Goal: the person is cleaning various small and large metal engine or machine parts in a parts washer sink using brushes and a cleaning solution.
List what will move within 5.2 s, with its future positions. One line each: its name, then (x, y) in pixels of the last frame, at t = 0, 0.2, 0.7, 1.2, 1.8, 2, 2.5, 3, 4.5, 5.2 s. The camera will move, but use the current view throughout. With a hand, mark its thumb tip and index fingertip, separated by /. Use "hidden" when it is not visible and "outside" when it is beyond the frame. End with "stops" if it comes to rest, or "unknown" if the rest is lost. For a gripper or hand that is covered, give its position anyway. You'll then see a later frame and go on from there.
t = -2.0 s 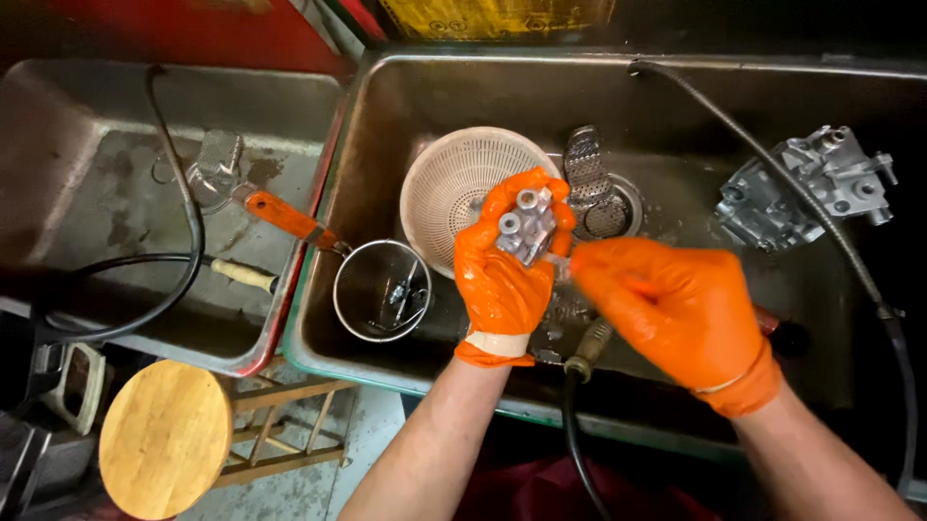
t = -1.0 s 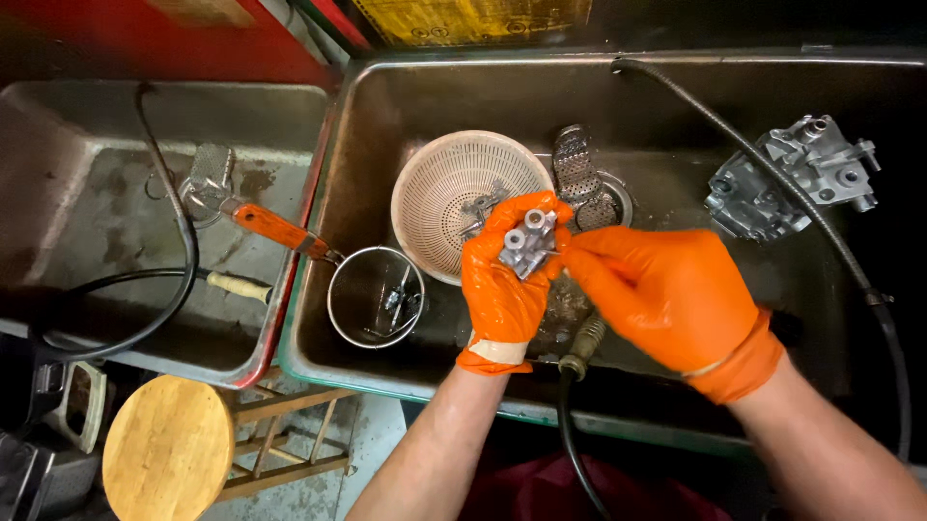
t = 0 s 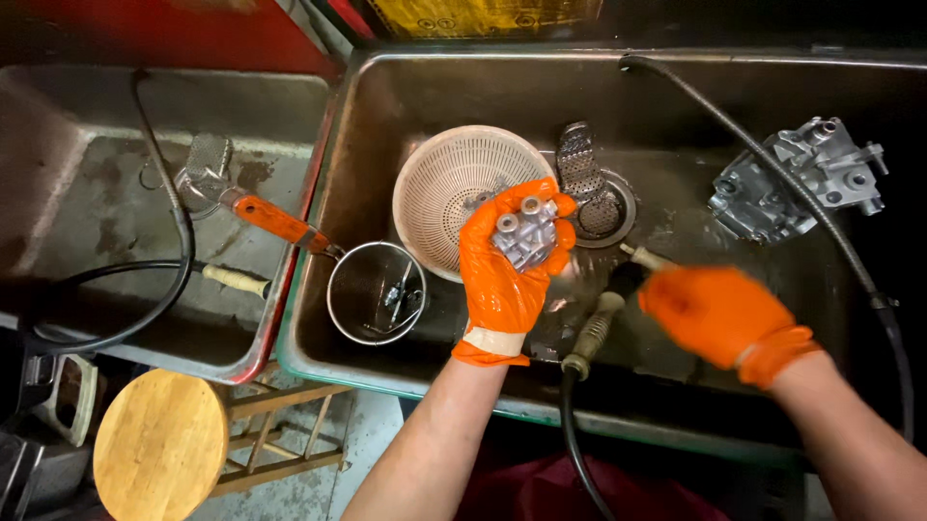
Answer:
small aluminum block with two round ports: (526, 233) (530, 232) (512, 217) (540, 229) (548, 223) (553, 215) (514, 205) (546, 225) (513, 243) (523, 242)
thin wire brush with orange handle: (652, 353) (663, 365) (683, 351) hidden hidden hidden hidden hidden hidden hidden
hose-fed brush with beige handle and black bristles: (594, 330) (594, 330) (703, 285) (711, 281) (724, 281) (644, 291) (687, 311) (749, 314) (686, 336) (635, 343)
left hand: (503, 199)/(551, 187) (490, 197)/(547, 183) (453, 200)/(500, 174) (515, 188)/(524, 180) (528, 179)/(544, 185) (520, 174)/(557, 167) (469, 166)/(515, 149) (542, 190)/(571, 164) (517, 212)/(557, 202) (512, 192)/(553, 209)
right hand: (655, 299)/(648, 306) (645, 336)/(643, 307) (586, 267)/(579, 239) (565, 283)/(558, 256) (579, 267)/(561, 235) (585, 282)/(557, 254) (591, 274)/(584, 242) (601, 259)/(600, 227) (594, 292)/(594, 246) (599, 284)/(593, 275)

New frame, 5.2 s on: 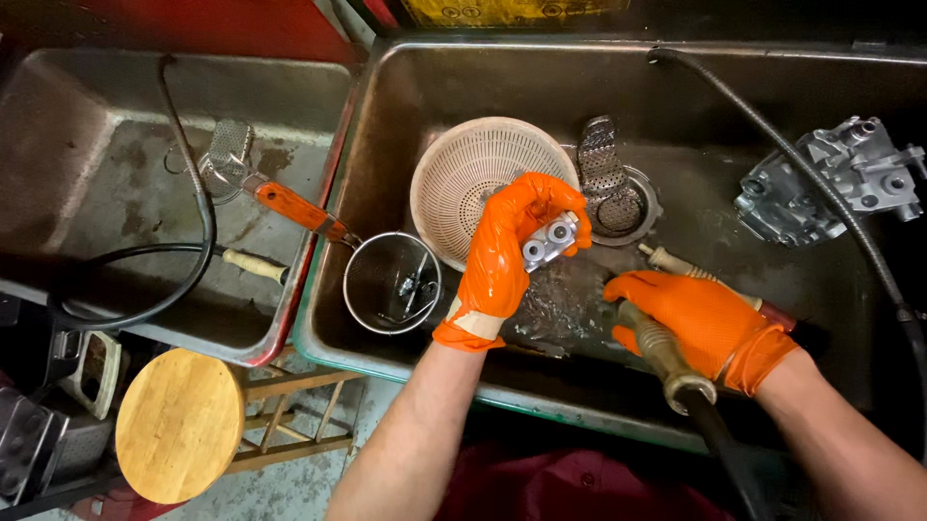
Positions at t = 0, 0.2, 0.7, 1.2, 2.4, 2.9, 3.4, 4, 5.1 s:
small aluminum block with two round ports: (549, 242) (555, 243) (571, 246) hidden (397, 288) stops
hose-fed brush with beige handle and black bristles: (656, 347) (642, 363) (628, 381) (626, 374) (674, 333) (745, 280) (748, 287) (757, 297) (803, 302)
small grooved metal piston: hidden hidden hidden hidden (536, 218) (551, 208) (540, 228) (564, 232) (566, 223)
left hand: (536, 189)/(577, 207) (558, 205)/(588, 207) (593, 216)/(596, 220) (542, 276)/(520, 270) (527, 241)/(529, 222) (545, 211)/(555, 186) (544, 203)/(557, 203) (562, 208)/(575, 197) (560, 212)/(581, 197)
right hand: (620, 284)/(613, 275) (626, 336)/(610, 317) (647, 373)/(627, 327) (641, 370)/(623, 329) (649, 338)/(645, 286) (654, 263)/(630, 223) (629, 248)/(611, 222) (642, 247)/(633, 223) (684, 264)/(666, 235)

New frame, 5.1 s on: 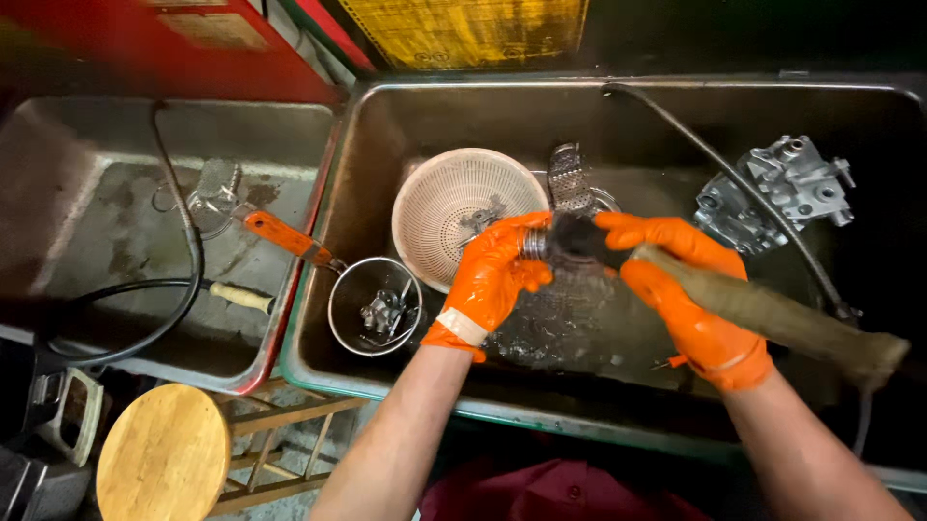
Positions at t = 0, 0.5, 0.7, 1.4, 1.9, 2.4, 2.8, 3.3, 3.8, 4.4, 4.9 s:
thin wire brush with orange handle: (672, 362) (674, 368) (672, 368) (668, 365) (665, 364) hidden hidden hidden hidden (704, 354) (702, 354)
hose-fed brush with beige handle and black bristles: (731, 301) (708, 301) (698, 314) (708, 315) (674, 295) (699, 319) (685, 318) (656, 325) (674, 340) (631, 377) (660, 369)
small grooved metal piston: (535, 243) (519, 246) (522, 247) (518, 258) (519, 251) (514, 256) (530, 234) (523, 236) (534, 222) (524, 225) (524, 223)
left hand: (527, 234)/(547, 219) (517, 223)/(540, 231) (526, 240)/(535, 247) (528, 215)/(554, 209) (516, 218)/(532, 222) (519, 224)/(520, 218) (527, 213)/(548, 200) (510, 214)/(533, 206) (539, 229)/(531, 209) (506, 208)/(512, 223) (508, 224)/(538, 200)
right hand: (631, 273)/(614, 248) (612, 277)/(593, 256) (599, 280)/(580, 266) (584, 284)/(570, 260) (583, 292)/(576, 257) (592, 280)/(582, 254) (576, 288)/(573, 260) (604, 271)/(600, 245) (596, 277)/(591, 248) (570, 310)/(568, 272) (572, 319)/(562, 282)

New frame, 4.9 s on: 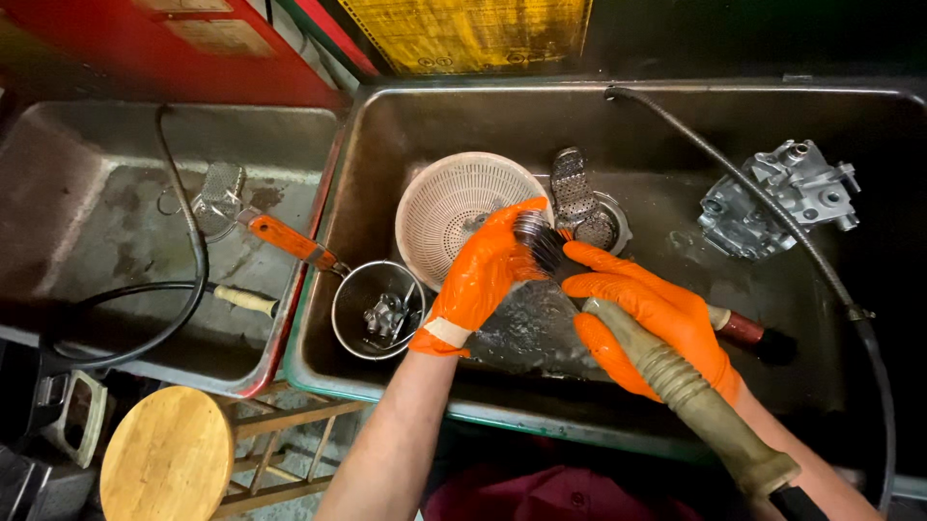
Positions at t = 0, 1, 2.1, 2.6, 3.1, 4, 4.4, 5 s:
thin wire brush with orange handle: (708, 359) (702, 360) (726, 353) (730, 349) (716, 353) (715, 359) stops
hose-fed brush with beige handle and black bristles: (666, 373) (639, 384) (640, 353) (644, 340) (644, 357) (671, 341) (648, 350) (637, 344)
small grooved metal piston: (530, 227) (495, 230) hidden hidden (394, 318) stops
left hand: (513, 228)/(543, 204) (488, 218)/(502, 209) (477, 274)/(483, 254) (499, 259)/(498, 230) (521, 221)/(548, 215) (528, 225)/(537, 237) (533, 224)/(534, 230) (523, 219)/(540, 233)
right hand: (578, 323)/(568, 286) (543, 332)/(542, 292) (582, 310)/(573, 276) (580, 301)/(572, 269) (568, 311)/(561, 275) (586, 279)/(564, 244) (585, 303)/(559, 256) (566, 297)/(551, 253)

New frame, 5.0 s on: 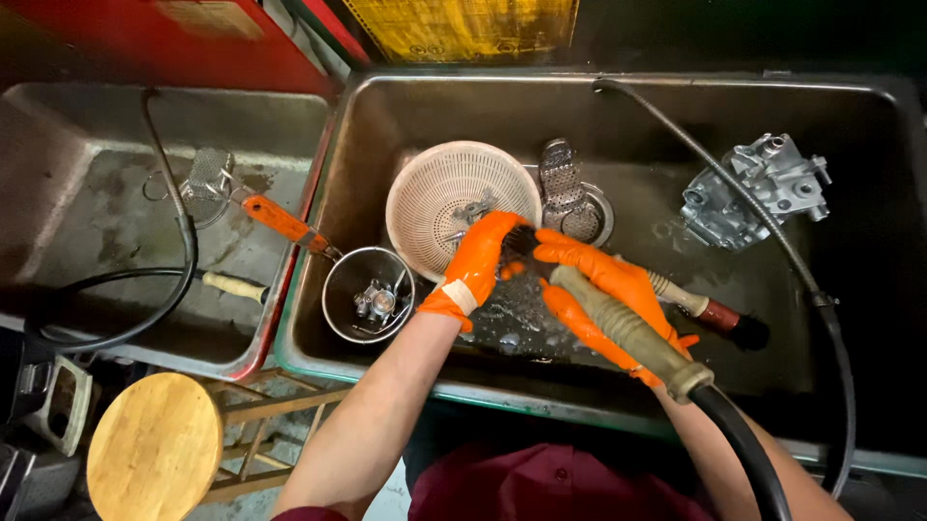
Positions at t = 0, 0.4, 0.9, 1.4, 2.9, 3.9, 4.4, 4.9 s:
thin wire brush with orange handle: (687, 340) (654, 349) hidden hidden (694, 332) (687, 335) hidden hidden
hose-fed brush with beige handle and black bristles: (616, 321) (660, 285) (691, 324) (652, 342) (637, 346) (615, 347) (599, 331) (602, 331)
small metal connecting rod: hidden (527, 240) (522, 247) hidden (515, 228) (499, 233) (385, 289) hidden
left hand: (512, 207)/(528, 221) (515, 197)/(537, 225) (503, 193)/(556, 216) (511, 211)/(544, 195) (503, 216)/(533, 200) (494, 207)/(517, 194) (387, 294)/(406, 262) (428, 252)/(424, 241)
right hand: (550, 278)/(536, 235) (577, 269)/(566, 229) (591, 284)/(579, 245) (578, 302)/(559, 261) (549, 306)/(541, 263) (540, 321)/(527, 279) (559, 283)/(538, 267) (569, 283)/(552, 261)

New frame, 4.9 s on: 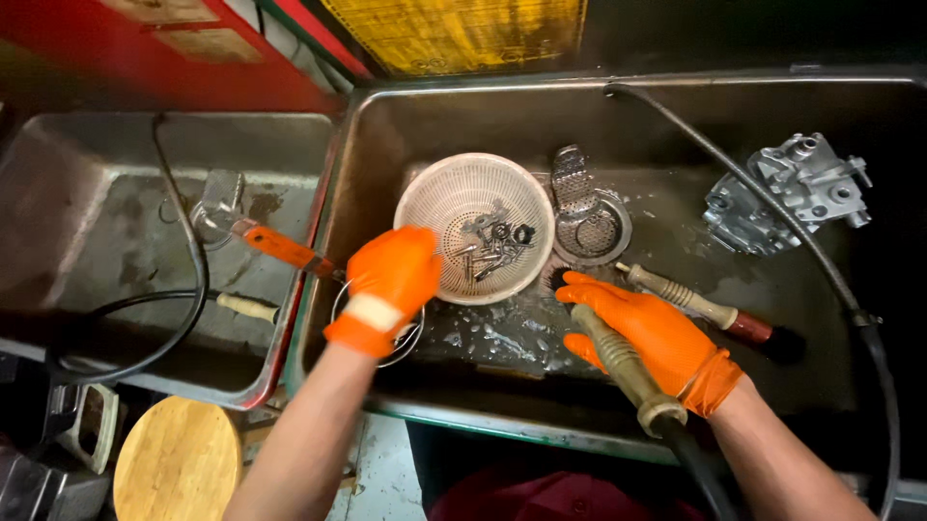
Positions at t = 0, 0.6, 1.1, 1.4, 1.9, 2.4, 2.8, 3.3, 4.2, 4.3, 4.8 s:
thin wire brush with orange handle: hidden (747, 349) (724, 351) (716, 352) (710, 353) (717, 351) (723, 353) (719, 355) hidden hidden hidden
hose-fed brush with beige handle and black bristles: (618, 356) (634, 354) (631, 337) (627, 350) (623, 358) (637, 351) (637, 359) (642, 374) (721, 375) (695, 357) (682, 359)
small steel pin: hidden (498, 266) hidden hidden hidden hidden (534, 251) (515, 238) (526, 255) (537, 258) (538, 260)
left hand: (434, 269)/(431, 257) (492, 271)/(489, 254) (512, 278)/(524, 251) (519, 277)/(532, 237) (507, 247)/(521, 250) (522, 253)/(522, 265) (519, 259)/(524, 248) (517, 244)/(515, 221) (524, 258)/(533, 247) (530, 261)/(539, 250) (537, 264)/(541, 232)
right hand: (581, 305)/(562, 282) (607, 296)/(595, 266) (568, 301)/(558, 266) (562, 307)/(551, 269) (552, 313)/(545, 271) (564, 316)/(559, 269) (575, 314)/(572, 268) (569, 320)/(569, 282) (609, 324)/(597, 279) (603, 326)/(587, 278) (598, 318)/(581, 274)

